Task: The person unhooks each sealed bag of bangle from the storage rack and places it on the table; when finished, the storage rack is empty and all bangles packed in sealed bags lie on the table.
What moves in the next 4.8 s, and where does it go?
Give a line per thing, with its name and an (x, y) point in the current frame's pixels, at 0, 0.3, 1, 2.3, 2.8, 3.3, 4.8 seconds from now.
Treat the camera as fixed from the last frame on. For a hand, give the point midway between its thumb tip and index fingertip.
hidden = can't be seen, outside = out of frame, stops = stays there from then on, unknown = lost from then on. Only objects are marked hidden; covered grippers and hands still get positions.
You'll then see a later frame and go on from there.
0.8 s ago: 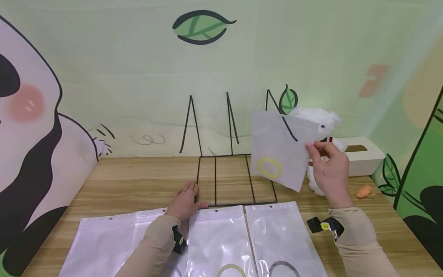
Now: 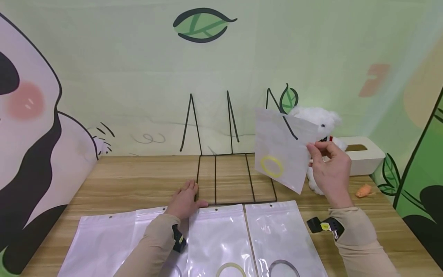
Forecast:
sealed bag with yellow bangle: (283, 149) (284, 152) (288, 158) (297, 172) (304, 176) (327, 185) (350, 235)
right hand: (300, 146) (302, 147) (306, 152) (319, 162) (326, 166) (351, 171) (359, 202)

